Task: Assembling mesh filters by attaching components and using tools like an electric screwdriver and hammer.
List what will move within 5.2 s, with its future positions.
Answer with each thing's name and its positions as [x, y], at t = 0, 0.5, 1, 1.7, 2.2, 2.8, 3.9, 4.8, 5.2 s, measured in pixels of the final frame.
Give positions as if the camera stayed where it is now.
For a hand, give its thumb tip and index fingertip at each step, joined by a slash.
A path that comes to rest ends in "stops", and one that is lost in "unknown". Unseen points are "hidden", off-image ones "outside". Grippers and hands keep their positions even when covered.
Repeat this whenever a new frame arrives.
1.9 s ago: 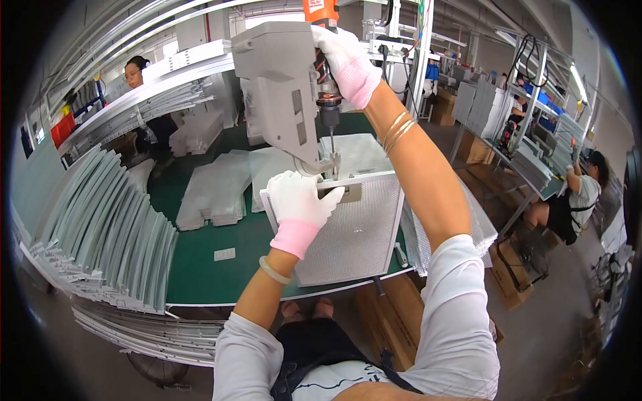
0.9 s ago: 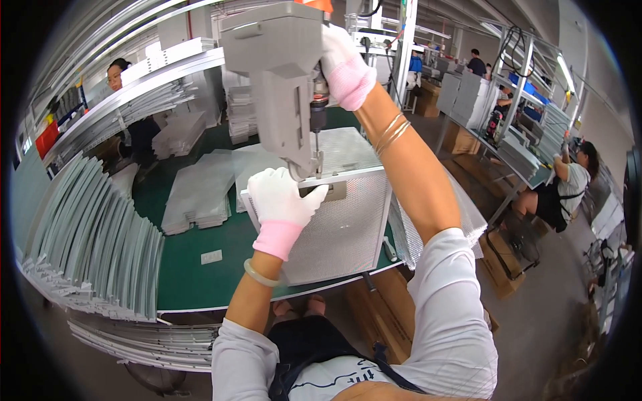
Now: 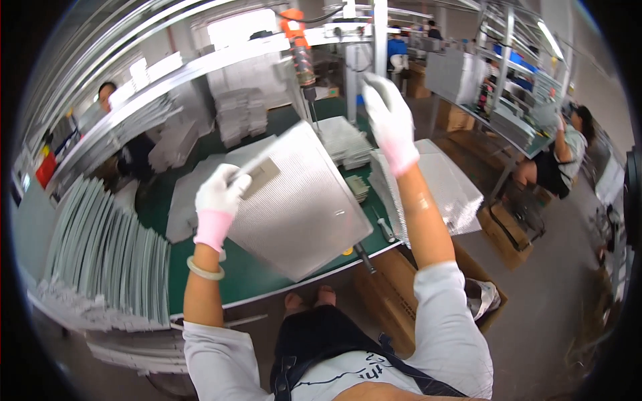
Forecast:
aluminium-framed mesh filter: [296, 204] [271, 267] [273, 267] [276, 271] [284, 252] [283, 257] [89, 229] [58, 226] [58, 226]
yellow-tipped hammer: [362, 255] [351, 229] [306, 223] [229, 239] [233, 282] [311, 225] [365, 225] stops
left hand: [247, 178]/[239, 175] [223, 288]/[218, 282] [216, 285]/[214, 277] [230, 287]/[226, 279] [232, 269]/[229, 258] [227, 259]/[225, 256] [60, 309]/[51, 297] [147, 282]/[147, 280] [175, 233]/[165, 226]
right hand: [366, 92]/[367, 78] [356, 237]/[366, 230] [318, 227]/[319, 229] [236, 239]/[243, 238] [243, 283]/[246, 282] [319, 230]/[323, 234] [314, 254]/[310, 243] [275, 252]/[271, 243] [227, 209]/[232, 198]

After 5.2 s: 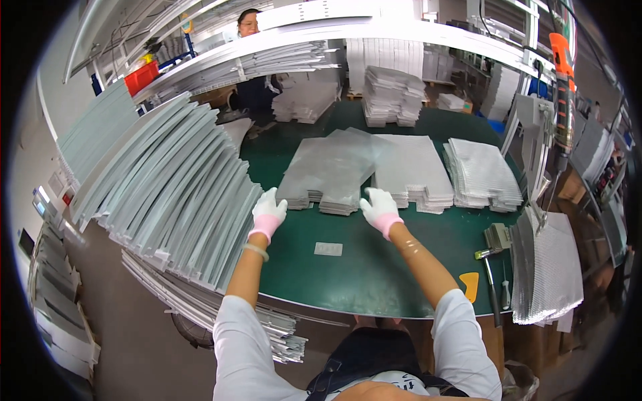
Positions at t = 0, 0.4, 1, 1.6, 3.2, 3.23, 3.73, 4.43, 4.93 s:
fine notched mesh sheet: [336, 165] [337, 168] [339, 166] [332, 136] [401, 269] stops
notched mesh sheet: [411, 167] [411, 167] [411, 167] [411, 167] [411, 167] [411, 167] [411, 167] [409, 163] [408, 139]
left hand: [283, 200]/[273, 187] [299, 182]/[285, 173] [309, 176]/[295, 169] [279, 146]/[272, 141] [358, 306]/[349, 283] [359, 306]/[349, 284] [365, 211]/[354, 196] [394, 175]/[374, 166] [386, 162]/[385, 152]
right hand: [361, 201]/[368, 190] [359, 168]/[370, 164] [358, 175]/[376, 168] [361, 143]/[360, 140] [434, 285]/[449, 282] [434, 285]/[449, 282] [454, 217]/[462, 206] [432, 179]/[440, 178] [447, 165]/[458, 157]

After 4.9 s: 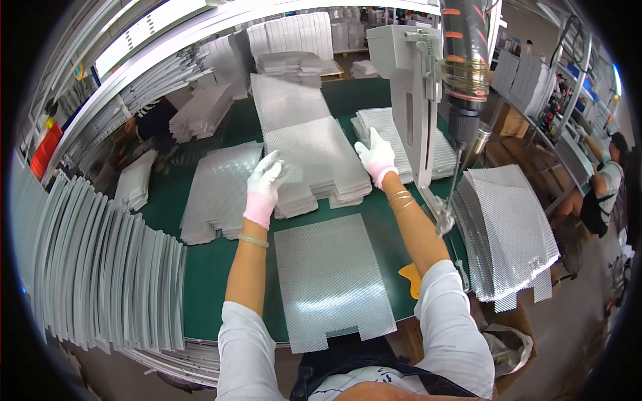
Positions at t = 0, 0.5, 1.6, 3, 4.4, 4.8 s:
notched mesh sheet: [299, 130] [318, 203] [331, 276] stops
corrugated notched mesh sheet: [393, 136] [393, 136] [393, 136] [397, 142] [398, 118] [334, 177]
left hand: [278, 165]/[276, 153] [274, 274]/[263, 251] [299, 320]/[281, 308] [304, 313]/[297, 304] [306, 311]/[303, 302] [298, 295]/[296, 290]
right hand: [356, 145]/[367, 132] [383, 244]/[384, 244] [381, 295]/[382, 292] [425, 159]/[434, 155] [460, 111]/[456, 104] [415, 206]/[408, 195]

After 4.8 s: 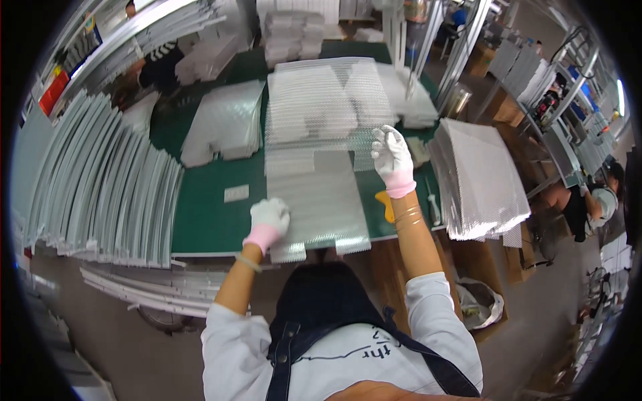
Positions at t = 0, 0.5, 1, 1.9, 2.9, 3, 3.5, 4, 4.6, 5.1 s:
corrugated notched mesh sheet: [326, 112] [310, 195] [312, 201] stops
notched mesh sheet: [310, 100] [310, 100] [310, 100] [310, 100] [310, 100] [310, 100] [310, 100] [310, 100] [306, 97] [307, 83]
left hand: [283, 213]/[282, 210] [272, 229]/[255, 207] [280, 232]/[261, 216] [281, 235]/[263, 218] [284, 234]/[265, 216] [285, 235]/[265, 218] [283, 234]/[277, 221] [285, 232]/[280, 223] [277, 124]/[261, 115] [284, 87]/[274, 85]
right hand: [392, 136]/[388, 127] [364, 221]/[369, 209] [362, 222]/[363, 212] [361, 223]/[366, 213] [362, 226]/[367, 215] [362, 226]/[367, 216] [363, 223]/[366, 217] [368, 126]/[374, 120] [343, 119]/[350, 115] [343, 123]/[349, 116]

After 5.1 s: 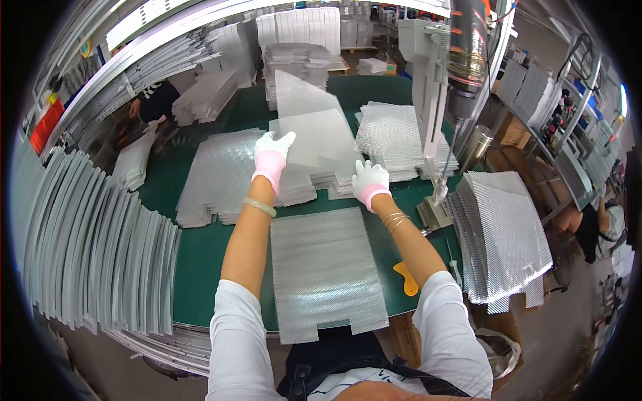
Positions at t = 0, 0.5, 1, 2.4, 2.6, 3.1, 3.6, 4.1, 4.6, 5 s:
notched mesh sheet: [314, 128] [303, 134] [305, 175] [326, 268] stops
coarse notched mesh sheet: [509, 233] [509, 233] [509, 233] [509, 233] [509, 233] [509, 233] [509, 233] [510, 238] [504, 234] [403, 251]
left hand: [288, 137]/[277, 134] [277, 156]/[277, 151] [258, 258]/[261, 246] [288, 308]/[274, 292] [287, 309]/[272, 292] [290, 310]/[273, 294] [290, 308]/[290, 292] [284, 296]/[279, 288] [293, 302]/[283, 294] [300, 301]/[287, 292]
right hand: [356, 176]/[362, 167] [365, 172]/[363, 156] [376, 221]/[372, 220] [374, 289]/[379, 283] [373, 291]/[378, 285] [373, 292]/[382, 285] [374, 293]/[386, 284] [535, 275]/[540, 275] [549, 267]/[542, 261] [457, 311]/[456, 310]

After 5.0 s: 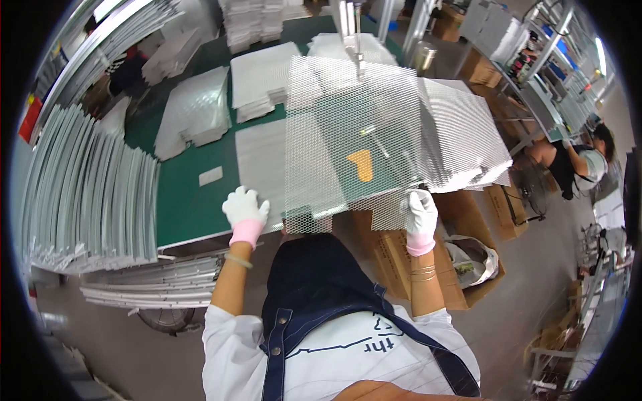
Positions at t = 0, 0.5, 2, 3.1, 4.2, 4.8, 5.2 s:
coarse notched mesh sheet: [353, 145] [291, 159] [290, 173] [288, 173] [293, 171] [292, 176] [292, 176]
grey-green plastic latch: hidden hidden hidden [379, 109] [388, 112] [307, 241] [307, 238]
left hand: [266, 205]/[255, 198] [226, 200]/[231, 192] [260, 207]/[240, 195] [281, 233]/[288, 240] [275, 221]/[286, 224] [282, 232]/[288, 237] [283, 233]/[287, 238]
right hand: [413, 195]/[412, 195] [359, 186]/[357, 189] [336, 188]/[342, 185] [325, 198]/[330, 191] [389, 120]/[397, 117] [315, 233]/[310, 237] [313, 231]/[311, 236]

